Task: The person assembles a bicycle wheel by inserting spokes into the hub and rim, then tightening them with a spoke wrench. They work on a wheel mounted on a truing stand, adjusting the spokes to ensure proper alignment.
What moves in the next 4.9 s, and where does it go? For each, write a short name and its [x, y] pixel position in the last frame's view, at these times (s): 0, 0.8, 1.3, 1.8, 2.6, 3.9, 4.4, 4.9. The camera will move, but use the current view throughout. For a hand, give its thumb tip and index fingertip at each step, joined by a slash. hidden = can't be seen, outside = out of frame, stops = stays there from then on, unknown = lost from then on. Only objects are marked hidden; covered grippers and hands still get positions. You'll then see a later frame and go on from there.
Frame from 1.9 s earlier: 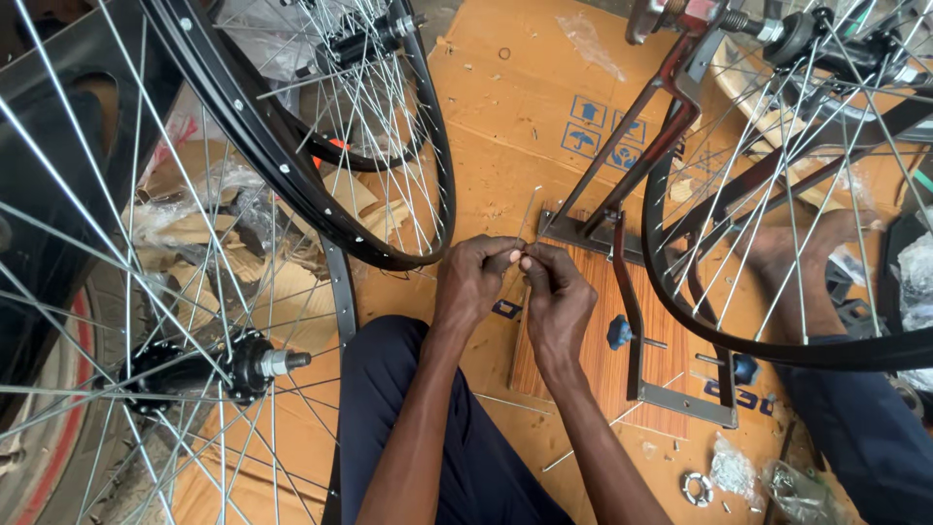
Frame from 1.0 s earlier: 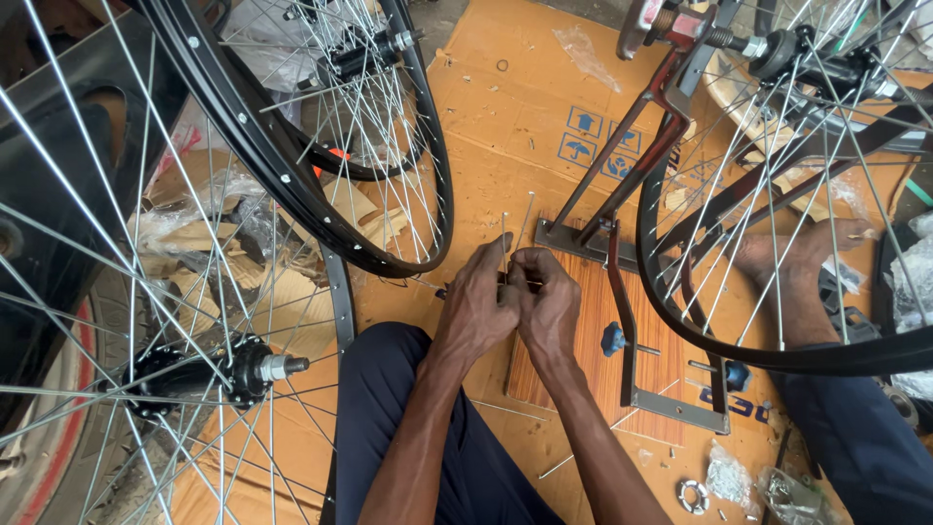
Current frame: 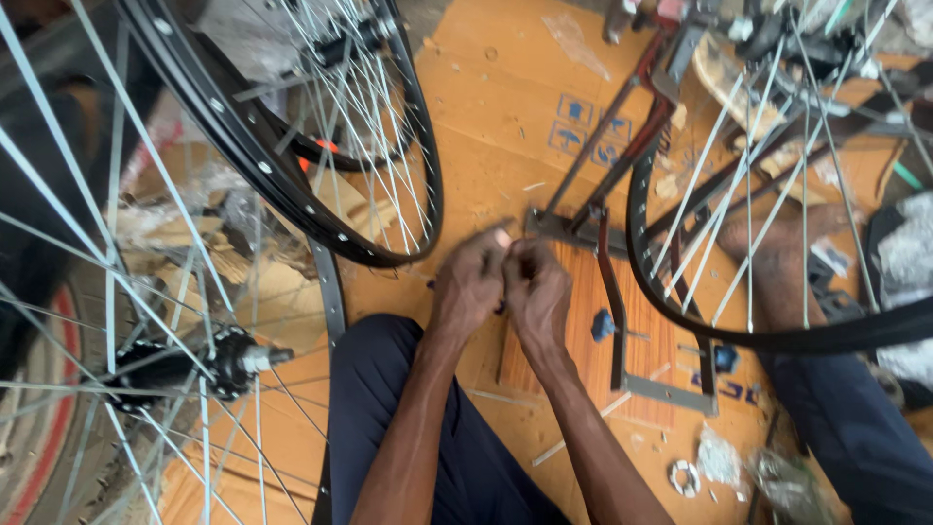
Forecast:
black spoked bicycle wheel: [805, 51] [805, 51] [805, 51] [805, 51] [710, 83] [629, 86] [628, 74] [658, 81]
silver wire spoke: [519, 241] [560, 383] hidden hidden [889, 441] outside outside outside
left hand: [496, 230]/[502, 213] [540, 267]/[551, 295] [538, 275]/[539, 277] outside [705, 338]/[649, 270] [631, 320]/[614, 278] [630, 327]/[612, 281] [649, 332]/[638, 289]
right hand: [515, 257]/[518, 256] [579, 415]/[586, 425] [858, 383]/[862, 393] [815, 408]/[813, 405] [816, 411]/[830, 403] outside outside outside

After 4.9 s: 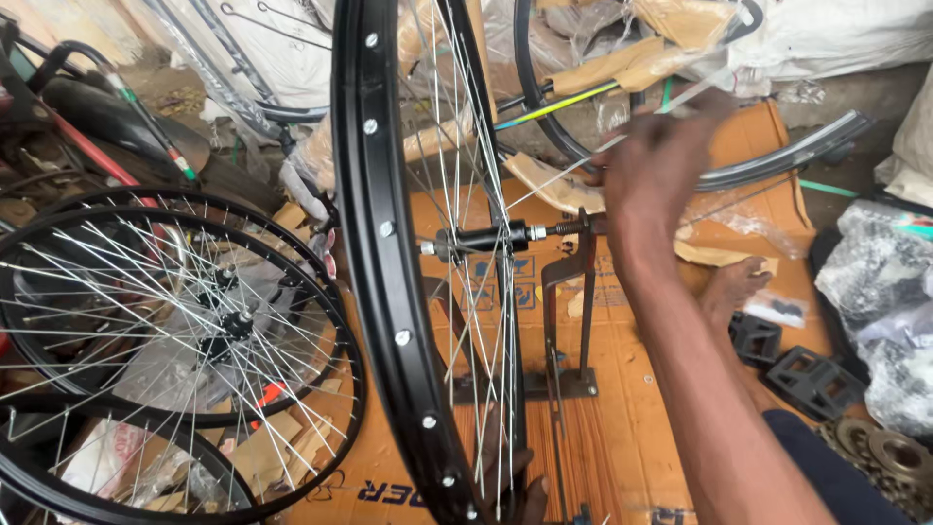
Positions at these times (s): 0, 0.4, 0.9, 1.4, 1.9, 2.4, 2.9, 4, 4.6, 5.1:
silver wire spoke: [612, 143] [594, 167] [580, 178] [572, 183] [599, 153] [632, 195] [626, 209] [590, 190] [701, 188] [700, 179]
left hand: [542, 471]/[511, 431] [548, 485]/[510, 432] [543, 489]/[510, 437] [480, 433]/[480, 406] [481, 368]/[516, 368] [493, 371]/[518, 376] [492, 371]/[518, 376] [490, 393]/[521, 378] [471, 394]/[510, 419] [483, 385]/[521, 407]
right hand: [646, 112]/[680, 100] [595, 156]/[635, 150] [586, 181]/[659, 117] [566, 166]/[562, 175] [603, 145]/[611, 122] [626, 188]/[685, 154] [604, 201]/[638, 179] [576, 186]/[656, 122] [667, 209]/[805, 142] [650, 202]/[802, 140]

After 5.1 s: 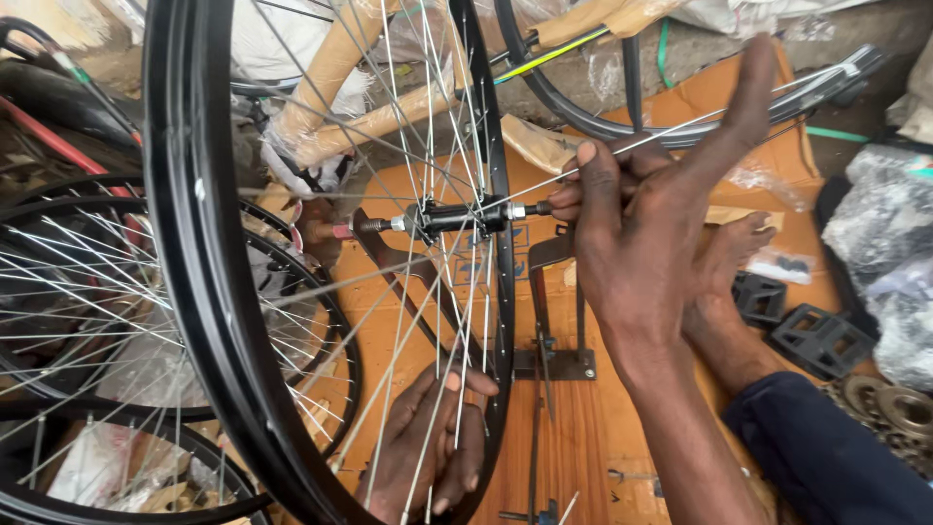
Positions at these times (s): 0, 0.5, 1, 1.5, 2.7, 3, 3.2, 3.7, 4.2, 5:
black spoked bicycle wheel: [415, 219] [405, 219] [413, 223] [424, 230] [440, 230] [428, 234] [421, 240] [420, 225] [409, 227] [420, 235]
silver wire spoke: [663, 134] [622, 142] [570, 128] [556, 141] [539, 143] [525, 146] [547, 144] [533, 103] [647, 83] [589, 178]
left hand: [448, 373]/[491, 393] [468, 365]/[494, 372] [472, 371]/[498, 377] [464, 378]/[501, 382] [457, 389]/[496, 384] [450, 390]/[489, 384] [444, 393]/[487, 386] [435, 391]/[485, 386] [431, 394]/[480, 386] [454, 394]/[490, 389]
right hand: [610, 164]/[777, 79] [592, 144]/[766, 84] [535, 154]/[634, 91] [520, 144]/[594, 69] [503, 147]/[618, 63] [481, 150]/[580, 43] [495, 154]/[580, 56] [520, 115]/[611, 40] [676, 36]/[689, 42] [583, 160]/[594, 165]

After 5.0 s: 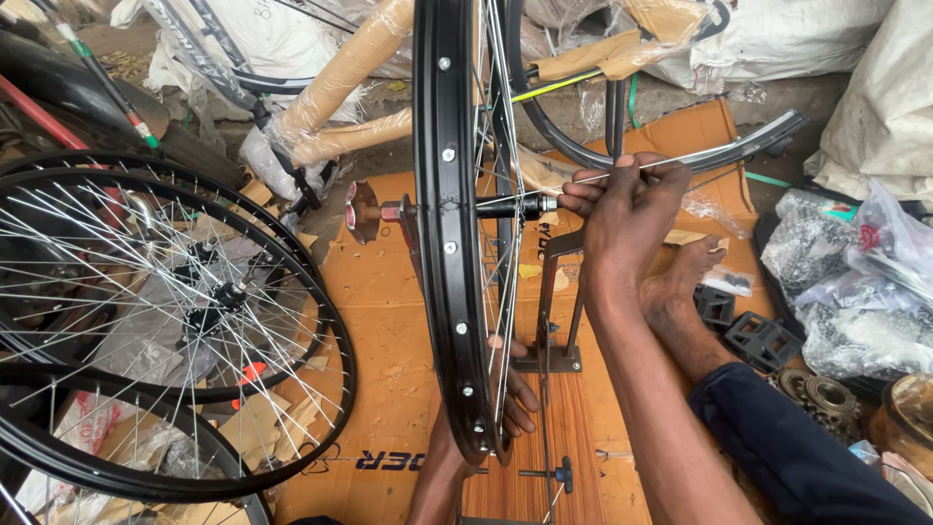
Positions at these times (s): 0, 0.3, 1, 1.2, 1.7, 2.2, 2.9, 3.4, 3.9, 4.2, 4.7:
black spoked bicycle wheel: [478, 207] [478, 206] [487, 205] [487, 205] [462, 230] [490, 189] [547, 208] [461, 228] [454, 228] [423, 240] [400, 244]
silver wire spoke: [620, 174] [612, 171] [527, 182] [524, 180] [389, 252] [312, 244] [347, 229] [335, 248] [477, 253] [490, 277] [510, 309]
left hand: [496, 348]/[517, 350] [495, 345]/[519, 351] [425, 238]/[419, 219] [394, 259]/[403, 228] [314, 302]/[330, 273] [250, 287]/[252, 278] [263, 226]/[270, 233] [280, 323]/[290, 326] [459, 284]/[452, 263] [492, 307]/[501, 298] [512, 361]/[548, 359]
right hand: [627, 156]/[632, 161] [625, 152]/[630, 160] [534, 189]/[529, 199] [540, 199]/[534, 220] [522, 444]/[506, 386] [538, 436]/[558, 367] [603, 399]/[601, 371] [531, 449]/[554, 369] [534, 440]/[559, 357] [516, 443]/[541, 360] [564, 428]/[583, 372]

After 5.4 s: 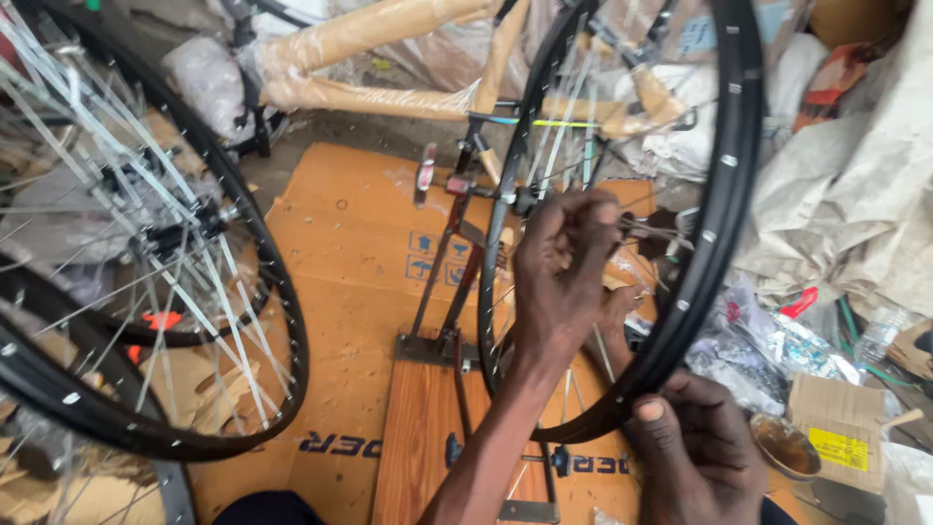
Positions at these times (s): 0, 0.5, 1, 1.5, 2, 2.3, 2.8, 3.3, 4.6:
black spoked bicycle wheel: [598, 216] [608, 206] [606, 211] [608, 234] [604, 229] [608, 216] [604, 213] [611, 208] [625, 204]
silver wire spoke: [627, 223] [641, 154] [641, 161] [640, 162] [640, 162] [640, 163] [645, 153] [634, 147] hidden
left hand: [618, 215]/[614, 201] [603, 194]/[626, 139] [609, 182]/[624, 160] [597, 182]/[606, 174] [608, 175]/[597, 175] [621, 154]/[615, 167] [660, 178]/[629, 144] [661, 172]/[617, 188] [697, 174]/[719, 193]
right hand: [649, 400]/[656, 380] [633, 395]/[638, 381] [612, 422]/[587, 407] [606, 414]/[600, 426] [636, 404]/[626, 421] [648, 412]/[634, 437] [652, 392]/[636, 412] [644, 386]/[635, 407] [621, 388]/[601, 406]

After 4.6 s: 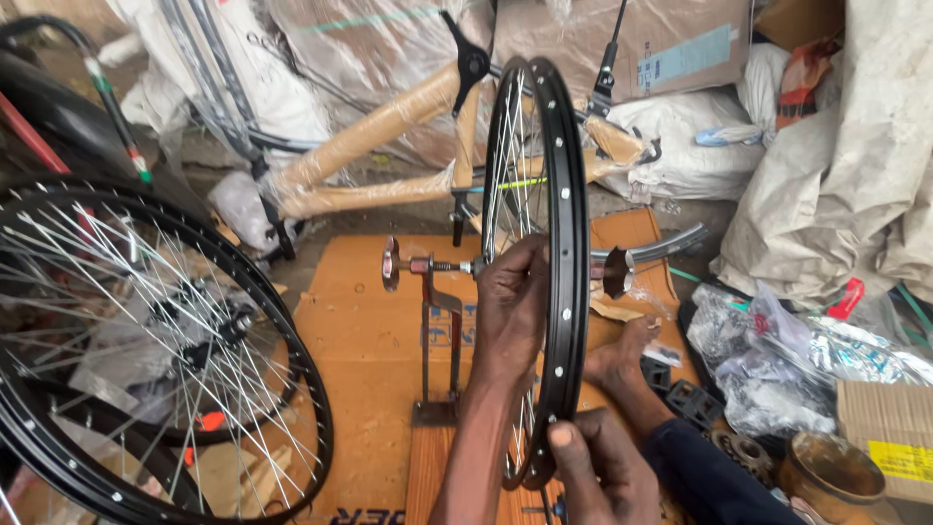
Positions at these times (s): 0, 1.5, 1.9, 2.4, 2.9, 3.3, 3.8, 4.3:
black spoked bicycle wheel: [534, 268] [543, 263] [540, 265] [547, 299] [556, 344] [537, 291] [540, 286] [526, 285]
small silver spoke nipple: hidden hidden hidden hidden hidden [629, 500] [601, 374] [561, 378]
left hand: [555, 244]/[582, 253] [567, 267]/[580, 254] [543, 275]/[573, 264] unknown
right hand: [562, 428]/[554, 446] [556, 434]/[548, 449] [555, 437]/[547, 446] outside outside [639, 502]/[634, 491] [612, 391]/[618, 375] [570, 392]/[576, 376]

